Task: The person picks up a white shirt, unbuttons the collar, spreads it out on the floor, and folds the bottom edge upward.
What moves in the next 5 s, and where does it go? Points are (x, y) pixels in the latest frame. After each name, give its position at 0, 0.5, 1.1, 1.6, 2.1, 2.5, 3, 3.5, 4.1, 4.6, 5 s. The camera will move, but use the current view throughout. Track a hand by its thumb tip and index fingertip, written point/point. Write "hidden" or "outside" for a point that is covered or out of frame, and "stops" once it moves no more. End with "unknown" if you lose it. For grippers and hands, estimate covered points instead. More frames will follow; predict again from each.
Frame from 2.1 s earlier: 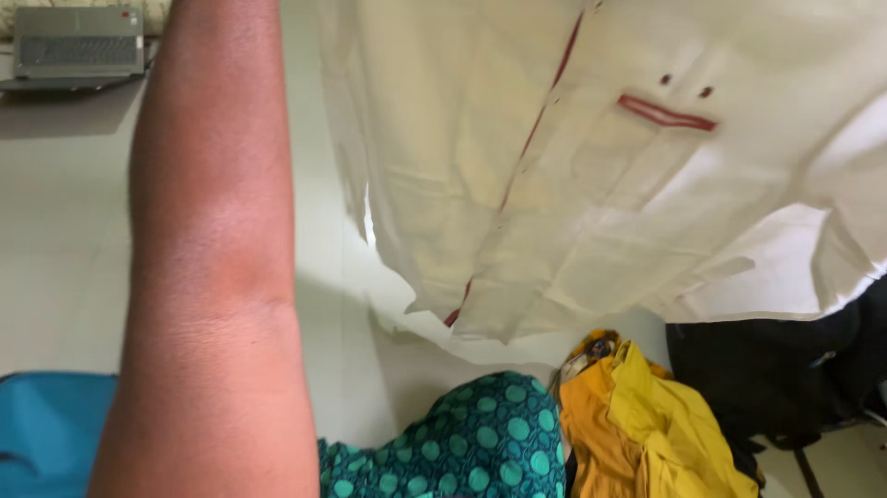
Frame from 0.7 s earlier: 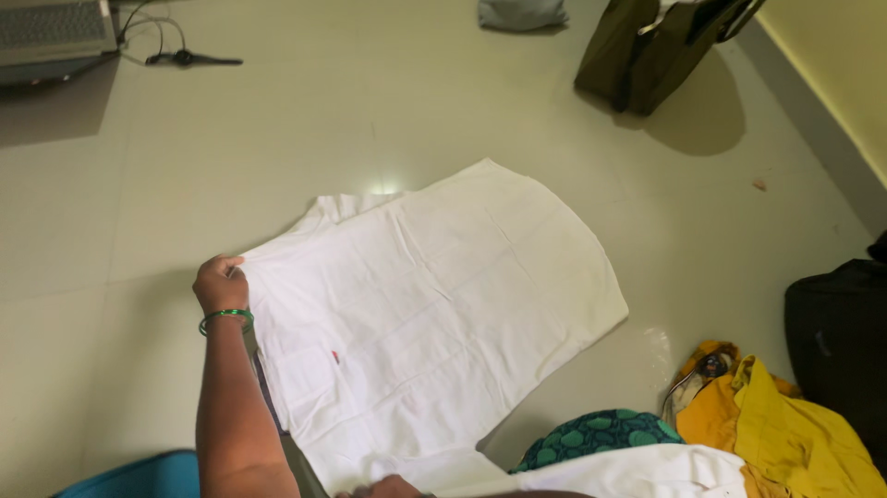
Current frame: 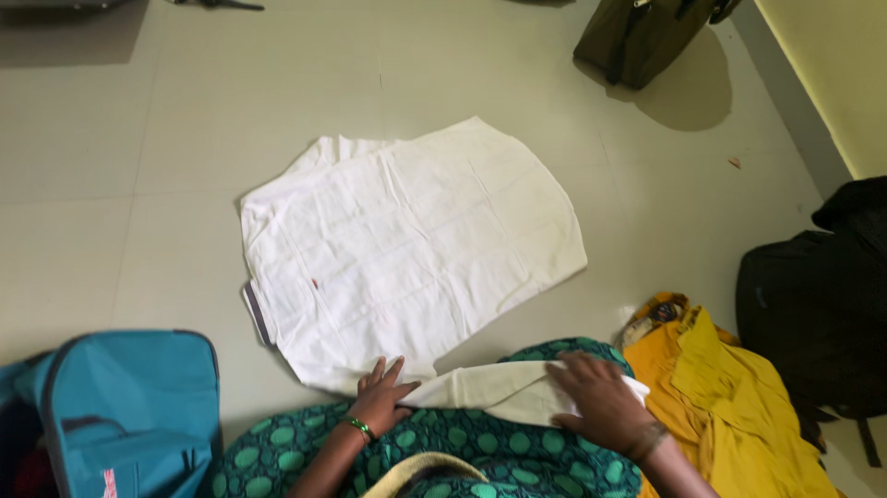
white shirt: (412, 252) (420, 268) (404, 257) (418, 257) (416, 251) (416, 246) (404, 254) (412, 246) (428, 251) (408, 257) (413, 257)
left hand: (411, 416)/(420, 381) (407, 400)/(420, 371) (412, 394)/(413, 378) (419, 396)/(409, 390) (435, 398)/(432, 392) (458, 404)/(449, 393) (417, 392)/(414, 383) (383, 381)/(371, 352) (338, 375)/(333, 368) (372, 367)/(333, 323) (382, 374)/(331, 319)
right hand: (551, 423)/(542, 366) (509, 370)/(496, 360) (489, 356)/(489, 351) (491, 355)/(486, 346) (463, 366)/(454, 342) (448, 392)/(451, 388) (477, 395)/(466, 387) (547, 284)/(531, 269) (557, 297)/(553, 286) (407, 321)/(396, 311) (580, 238)/(573, 254)

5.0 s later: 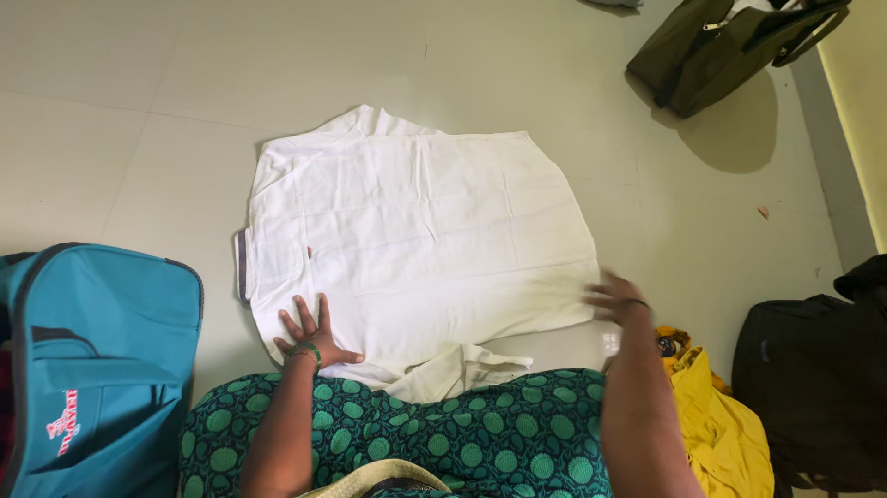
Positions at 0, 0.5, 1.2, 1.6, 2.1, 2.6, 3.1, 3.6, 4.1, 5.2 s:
white shirt: (420, 246) (420, 246) (408, 245) (402, 243) (399, 247) (417, 251) (421, 242) stops
left hand: (362, 362)/(321, 294) (360, 370)/(320, 300) (353, 358)/(312, 290) (357, 357)/(315, 292) (350, 363)/(308, 294) (354, 363)/(313, 294) (355, 354)/(315, 291) (325, 294)/(313, 265) (305, 296)/(282, 269) (305, 299)/(283, 272)
right hand: (595, 269)/(583, 282) (566, 282)/(581, 284) (557, 308)/(576, 315) (527, 285)/(524, 272) (557, 301)/(560, 295) (528, 278)/(526, 272) (556, 241)/(576, 235) (355, 298)/(356, 264) (579, 243)/(608, 233) (535, 224)/(555, 204)

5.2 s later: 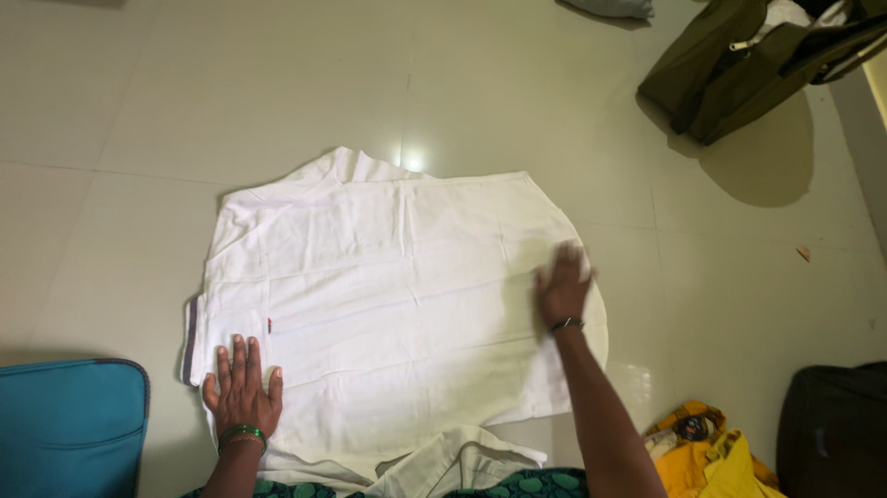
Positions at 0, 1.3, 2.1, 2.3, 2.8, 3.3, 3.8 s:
left hand: (276, 371)/(251, 339) (299, 286)/(287, 258) (275, 279)/(250, 254) (271, 280)/(245, 253) (357, 362)/(338, 324) (303, 361)/(276, 332) (328, 367)/(286, 323)
right hand: (543, 269)/(566, 246) (405, 287)/(412, 255) (521, 245)/(537, 221) (519, 289)/(528, 260) (497, 348)/(504, 310) (534, 332)/(551, 297) (523, 337)/(554, 295)

